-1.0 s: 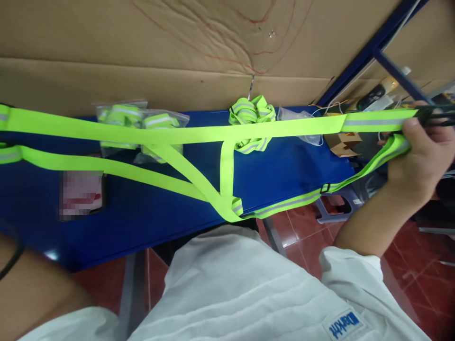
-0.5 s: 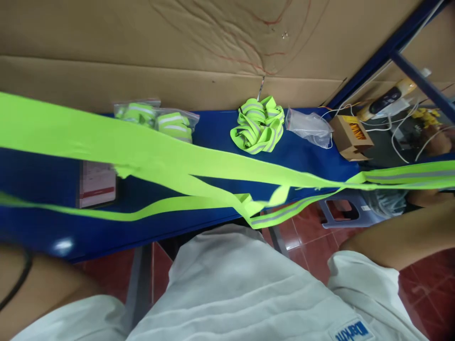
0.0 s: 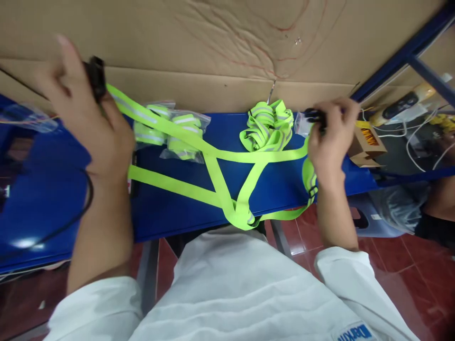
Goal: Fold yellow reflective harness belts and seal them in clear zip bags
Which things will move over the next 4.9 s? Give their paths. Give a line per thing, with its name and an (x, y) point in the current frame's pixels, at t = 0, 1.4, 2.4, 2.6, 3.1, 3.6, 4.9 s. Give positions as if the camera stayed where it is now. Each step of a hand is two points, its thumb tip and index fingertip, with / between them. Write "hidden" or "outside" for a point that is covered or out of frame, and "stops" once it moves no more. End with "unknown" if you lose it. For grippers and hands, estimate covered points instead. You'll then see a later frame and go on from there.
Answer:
yellow reflective harness belt: (227, 170) (227, 182) (233, 175) (232, 177) (230, 180) (228, 181) (227, 178)
right hand: (322, 129)/(316, 105) (218, 154)/(222, 118) (234, 130)/(231, 143) (232, 133)/(229, 143) (225, 139)/(228, 155) (220, 149)/(217, 145) (227, 145)/(227, 143)

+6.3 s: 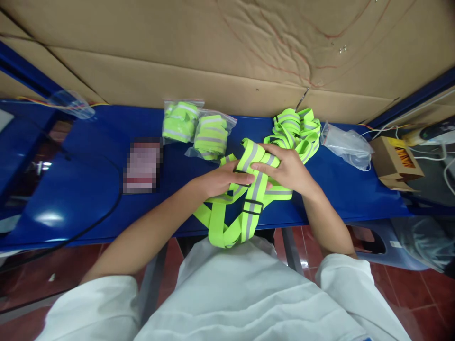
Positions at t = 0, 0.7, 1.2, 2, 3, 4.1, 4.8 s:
yellow reflective harness belt: (252, 185) (260, 179) (253, 184) (246, 183) (254, 177) (257, 176) (248, 182)
left hand: (258, 183)/(266, 171) (264, 206)/(270, 188) (264, 201)/(265, 196) (254, 199)/(260, 187) (259, 192)/(246, 203) (265, 195)/(258, 206) (262, 193)/(262, 202)
right hand: (250, 168)/(249, 152) (270, 142)/(262, 151) (262, 159)/(253, 171) (242, 205)/(243, 148) (263, 157)/(255, 157) (264, 156)/(259, 162) (263, 173)/(251, 156)

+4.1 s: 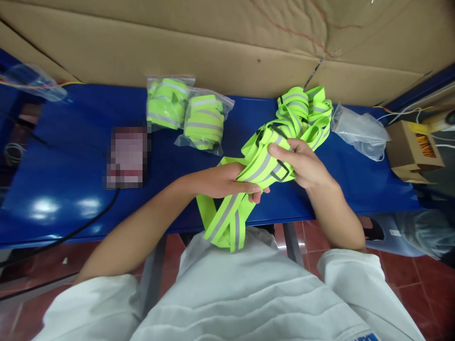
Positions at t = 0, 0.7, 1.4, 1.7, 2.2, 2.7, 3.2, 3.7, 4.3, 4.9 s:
yellow reflective harness belt: (257, 170) (247, 177) (247, 179) (245, 181) (251, 173) (243, 177) (252, 169) stops
left hand: (267, 192)/(258, 204) (263, 190)/(262, 199) (257, 190)/(262, 194) (252, 191)/(260, 189) (265, 188)/(256, 199) (258, 187)/(258, 186) (264, 180)/(254, 196) (260, 180)/(261, 191) (266, 173)/(260, 193) (264, 180)/(257, 193)
right hand: (266, 147)/(261, 153) (265, 165)/(251, 145) (248, 167)/(248, 173) (242, 172)/(245, 170) (257, 150)/(257, 151) (245, 172)/(243, 150) (259, 144)/(256, 140) (263, 132)/(248, 134) (256, 150)/(255, 138) (261, 143)/(254, 142)

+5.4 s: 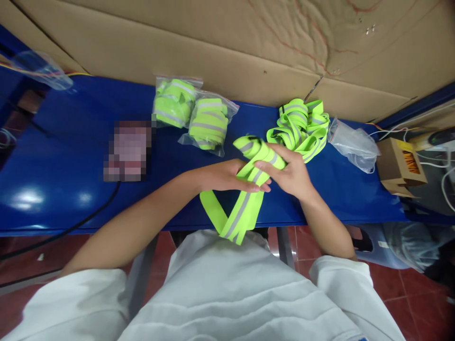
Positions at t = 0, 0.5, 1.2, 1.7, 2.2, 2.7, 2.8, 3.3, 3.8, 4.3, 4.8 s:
yellow reflective harness belt: (252, 173) (254, 182) (258, 183) (264, 175) (260, 176) (255, 174) (254, 174) (255, 175) (252, 173) (266, 166) (258, 166)
left hand: (266, 193)/(269, 191) (264, 200)/(266, 204) (258, 194)/(263, 188) (262, 178)/(258, 179) (275, 191)/(269, 184) (263, 190)/(263, 177) (263, 192)/(263, 177) (267, 196)/(268, 180) (264, 195)/(264, 180) (270, 194)/(268, 192) (255, 195)/(258, 195)
right hand: (257, 163)/(258, 152) (255, 152)/(251, 152) (252, 168)/(252, 144) (268, 150)/(268, 139) (261, 155)/(263, 139) (272, 144)/(259, 150) (272, 141)/(260, 149) (266, 140)/(255, 148) (245, 180)/(251, 147) (279, 140)/(262, 145) (272, 138)/(249, 151)

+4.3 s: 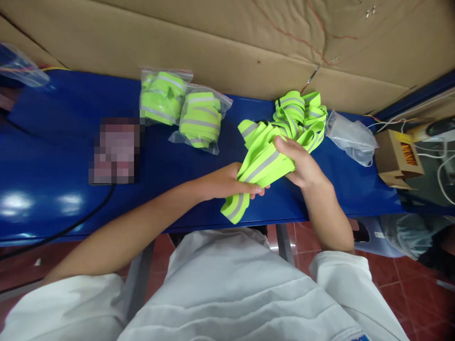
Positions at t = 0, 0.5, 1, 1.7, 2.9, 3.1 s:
yellow reflective harness belt: (262, 163) (253, 164) (245, 161) (251, 154) (256, 138) (252, 139)
left hand: (267, 192)/(265, 189) (252, 194)/(255, 194) (258, 182)/(256, 184) (258, 178)/(244, 185) (262, 164)/(257, 144) (260, 158)/(252, 140)
right hand: (275, 135)/(257, 141) (267, 134)/(244, 148) (257, 156)/(247, 140) (250, 157)/(250, 145) (260, 145)/(259, 136) (256, 145)/(244, 135)

